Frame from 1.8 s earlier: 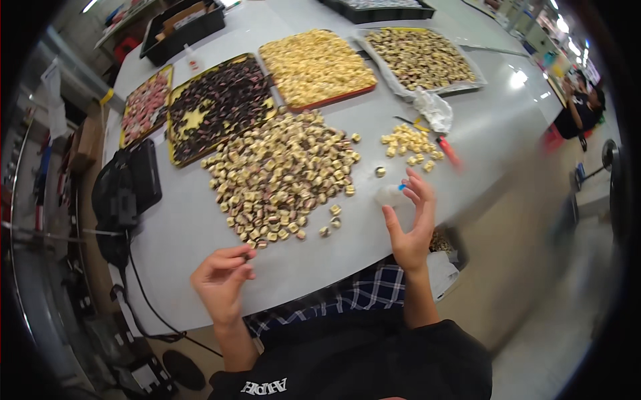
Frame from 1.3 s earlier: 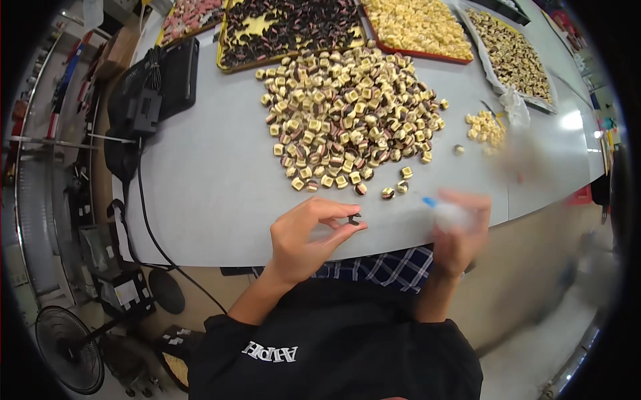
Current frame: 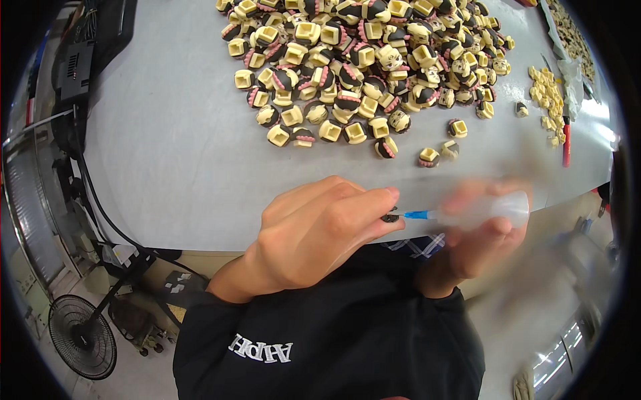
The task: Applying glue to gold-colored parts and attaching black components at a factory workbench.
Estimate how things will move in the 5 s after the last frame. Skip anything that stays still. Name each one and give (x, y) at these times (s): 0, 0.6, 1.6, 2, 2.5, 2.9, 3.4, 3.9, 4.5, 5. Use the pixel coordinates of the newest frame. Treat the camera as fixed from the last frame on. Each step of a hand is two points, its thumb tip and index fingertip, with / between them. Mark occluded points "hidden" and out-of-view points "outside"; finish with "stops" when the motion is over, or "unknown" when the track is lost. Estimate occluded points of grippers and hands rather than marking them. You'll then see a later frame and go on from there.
glue bottle with blue needle tip: (485, 210) (489, 210) (504, 206) (550, 198) (532, 166) stops
small black curved part: (390, 215) (391, 216) (390, 214) (386, 216) (373, 205) (368, 208) (394, 236) (392, 239) (394, 245) (401, 258)
pale gold figurine head: hidden hidden hidden hidden hidden (546, 139) (423, 237) (402, 242) (402, 245) (410, 260)
left hand: (387, 216)/(389, 188) (387, 219)/(386, 189) (391, 225)/(380, 191) (389, 227)/(367, 195) (371, 212)/(348, 185) (369, 214)/(345, 184) (393, 242)/(388, 223) (392, 254)/(398, 249) (392, 251)/(399, 254) (377, 273)/(397, 277)
right hand: (517, 226)/(493, 181) (529, 226)/(498, 180) (533, 225)/(510, 179) (543, 196)/(560, 187) (540, 171)/(553, 172) (547, 139)/(553, 146) (433, 242)/(446, 228) (407, 242)/(418, 217) (407, 248)/(412, 226) (398, 272)/(386, 244)

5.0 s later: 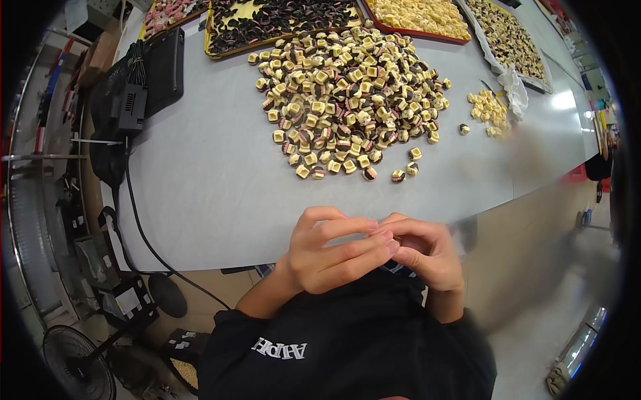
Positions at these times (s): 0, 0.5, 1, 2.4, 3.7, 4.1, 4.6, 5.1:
handful of black curved parts: hidden hidden hidden hidden hidden outside (205, 3) (223, 147)
left hand: (377, 252)/(388, 243) (389, 256)/(390, 240) (387, 253)/(390, 236) (382, 213)/(386, 178) outside outside outside/(214, 7) (230, 137)/(225, 138)
right hand: (391, 252)/(379, 234) (402, 254)/(393, 232) (401, 249)/(394, 225) (411, 108)/(412, 79) (448, 156)/(455, 151) (449, 154)/(454, 149) (455, 151)/(454, 145) (460, 151)/(452, 141)

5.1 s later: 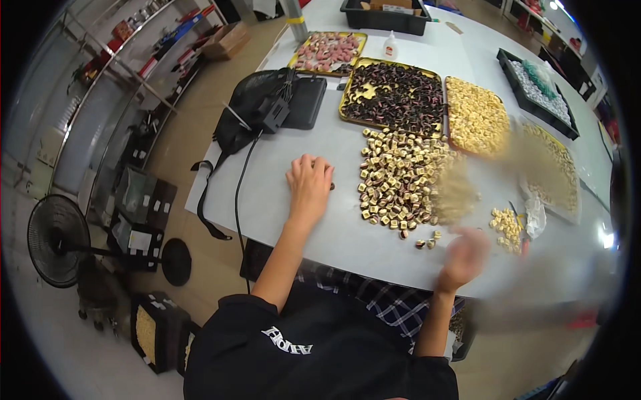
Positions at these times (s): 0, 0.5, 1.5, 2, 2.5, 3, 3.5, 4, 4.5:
left hand: (329, 172)/(325, 171) (330, 167)/(325, 164) (330, 167)/(324, 167) (319, 160)/(315, 167) (309, 155)/(300, 154) (313, 172)/(336, 173) (362, 203)/(382, 212) (389, 242)/(392, 233) (384, 234)/(383, 229)
right hand: (465, 239)/(462, 230) (468, 238)/(468, 230) (462, 235)/(462, 228) (455, 233)/(454, 229) (449, 232)/(451, 229) (404, 241)/(406, 231) (365, 256)/(361, 242) (402, 242)/(405, 232) (429, 261)/(441, 253)

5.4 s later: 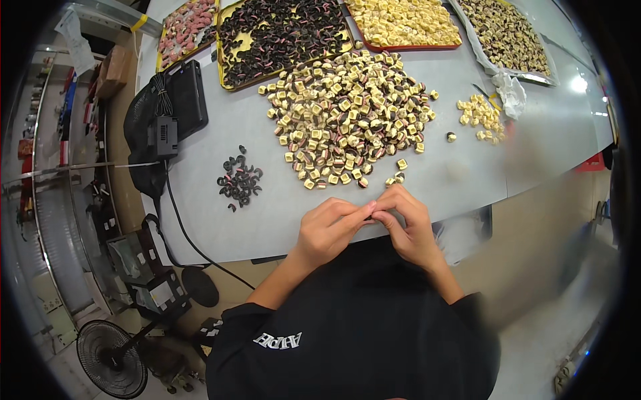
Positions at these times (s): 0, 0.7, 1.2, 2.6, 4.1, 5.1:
glue bottle with blue needle tip: (461, 172) (461, 172) (453, 178) (430, 191) (430, 191) (462, 188)
small black curved part: hidden (352, 206) (366, 207) (372, 211) (375, 212) (366, 206)
left hand: (366, 220)/(374, 203) (359, 216)/(351, 198) (367, 216)/(366, 195) (374, 223)/(375, 202) (377, 223)/(377, 203) (370, 217)/(369, 196)
right hand: (378, 213)/(376, 209) (460, 174)/(479, 161) (459, 180)/(457, 160) (449, 188)/(428, 174) (448, 188)/(430, 175) (467, 195)/(467, 174)

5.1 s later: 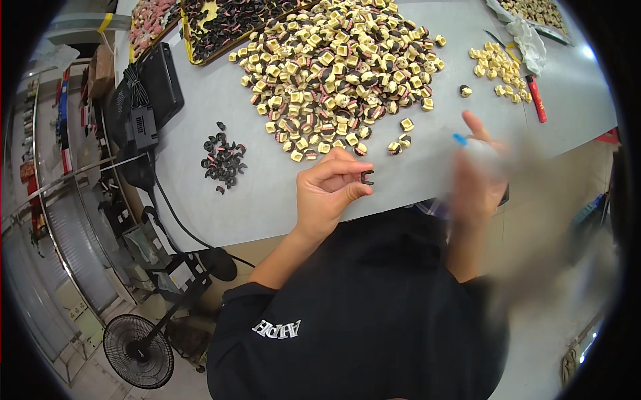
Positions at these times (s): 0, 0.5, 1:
glue bottle with blue needle tip: (483, 156) (468, 137) (468, 137)
right hand: (489, 166)/(488, 138) (465, 143)/(487, 125) (503, 95)/(506, 88)

